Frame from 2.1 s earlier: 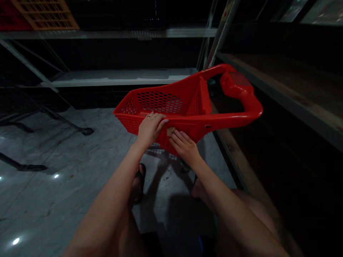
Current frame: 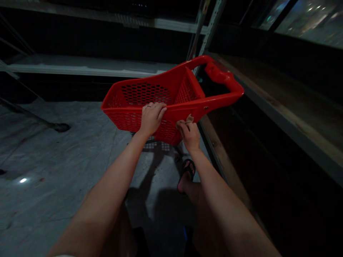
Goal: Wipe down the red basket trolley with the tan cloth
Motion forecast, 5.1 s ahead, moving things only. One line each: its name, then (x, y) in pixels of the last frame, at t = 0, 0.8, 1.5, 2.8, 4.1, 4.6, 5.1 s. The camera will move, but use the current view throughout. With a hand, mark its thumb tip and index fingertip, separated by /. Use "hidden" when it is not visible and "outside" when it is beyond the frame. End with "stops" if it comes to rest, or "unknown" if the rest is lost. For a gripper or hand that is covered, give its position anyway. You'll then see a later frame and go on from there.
tan cloth: (188, 121) (180, 137) (177, 141) (174, 139) (161, 131) (169, 130) (174, 133)
left hand: (167, 107)/(167, 108) (166, 106)/(166, 107) (165, 106)/(168, 106) (148, 115)/(149, 115) (149, 121)/(151, 119) stops
right hand: (182, 125)/(179, 123) (179, 137)/(177, 136) (178, 142)/(177, 141) (174, 128)/(175, 129) (165, 127)/(168, 128) (165, 137)/(164, 134) (176, 122)/(175, 123)

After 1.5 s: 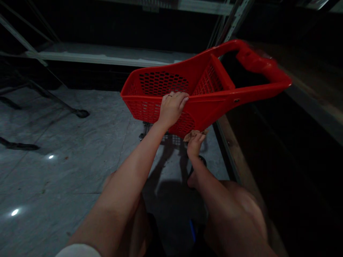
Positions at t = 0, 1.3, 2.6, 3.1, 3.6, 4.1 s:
tan cloth: (192, 136) (188, 133) (178, 123) (185, 124) (191, 127) hidden
left hand: (187, 96)/(188, 97) (168, 106)/(167, 106) (168, 112)/(170, 110) stops
right hand: (192, 137)/(192, 136) (190, 122)/(190, 123) (183, 120)/(186, 121) (180, 131)/(180, 127) (194, 116)/(192, 116) unknown

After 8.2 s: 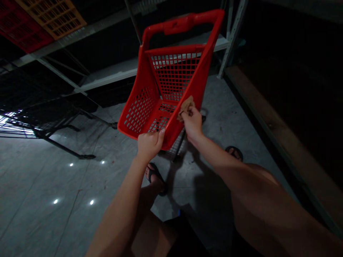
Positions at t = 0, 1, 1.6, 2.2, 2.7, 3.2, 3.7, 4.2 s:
red basket trolley: (168, 86) (168, 85) (168, 89) (168, 88) (167, 94) (161, 88) (160, 88) (158, 83)
tan cloth: (186, 107) hidden (198, 104) (176, 139) (177, 132) (178, 123) (180, 113) (186, 125)
left hand: (163, 129)/(158, 141) (160, 129)/(155, 142) (163, 130)/(157, 142) (165, 128)/(159, 140) (180, 136)/(174, 147) (171, 121)/(169, 129) (157, 139)/(158, 139) (179, 123)/(179, 123)

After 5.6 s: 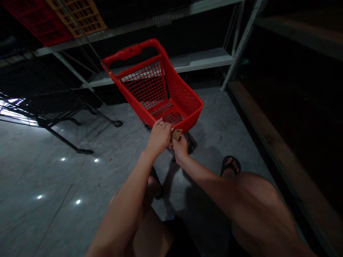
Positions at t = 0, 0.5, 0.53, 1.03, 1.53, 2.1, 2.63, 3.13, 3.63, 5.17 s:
red basket trolley: (158, 91) (159, 93) (160, 93) (161, 94) (163, 93) (165, 92) (165, 94) (164, 96) (164, 98) (162, 103)
tan cloth: (176, 135) (208, 116) (209, 118) (191, 127) (172, 146) (217, 118) (214, 123) (212, 127) (210, 120) (180, 129)
left hand: (173, 128)/(172, 129) (170, 133)/(170, 133) (170, 133)/(170, 133) (171, 133)/(172, 134) (174, 130)/(174, 133) (175, 133)/(175, 134) (174, 132)/(173, 134) (180, 138)/(178, 138) (197, 142)/(192, 135) (193, 139)/(201, 130)
right hand: (172, 140)/(174, 135) (201, 119)/(205, 114) (198, 122)/(202, 117) (192, 125)/(195, 124) (165, 148)/(168, 143) (210, 119)/(215, 116) unknown

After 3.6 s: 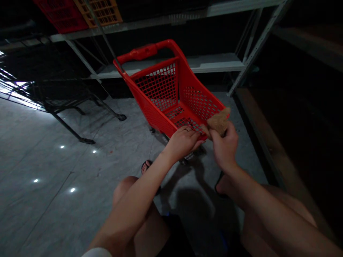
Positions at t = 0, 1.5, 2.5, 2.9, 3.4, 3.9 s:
red basket trolley: (174, 96) (171, 101) (168, 107) (176, 115) (170, 116) (175, 111)
tan cloth: (218, 122) (187, 128) (167, 125) (160, 124) (160, 123) (159, 122)
left hand: (202, 142)/(197, 135) (198, 139)/(208, 131) unknown
right hand: (208, 129)/(210, 122) (208, 135)/(202, 136) (171, 131)/(168, 118) (164, 132)/(164, 118) (148, 121)/(146, 108) (155, 116)/(152, 105)

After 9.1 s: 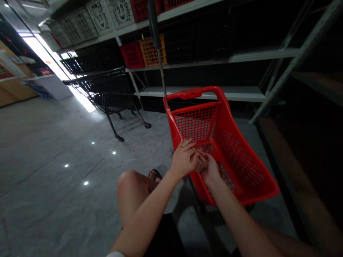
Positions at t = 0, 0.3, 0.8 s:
red basket trolley: (214, 146) (217, 150) (209, 155)
tan cloth: (199, 161) (188, 150) hidden
left hand: (198, 157)/(200, 155) (191, 147)/(188, 144) (175, 128)/(178, 129)
right hand: (203, 153)/(199, 151) (199, 154)/(196, 153) (190, 155)/(186, 154)

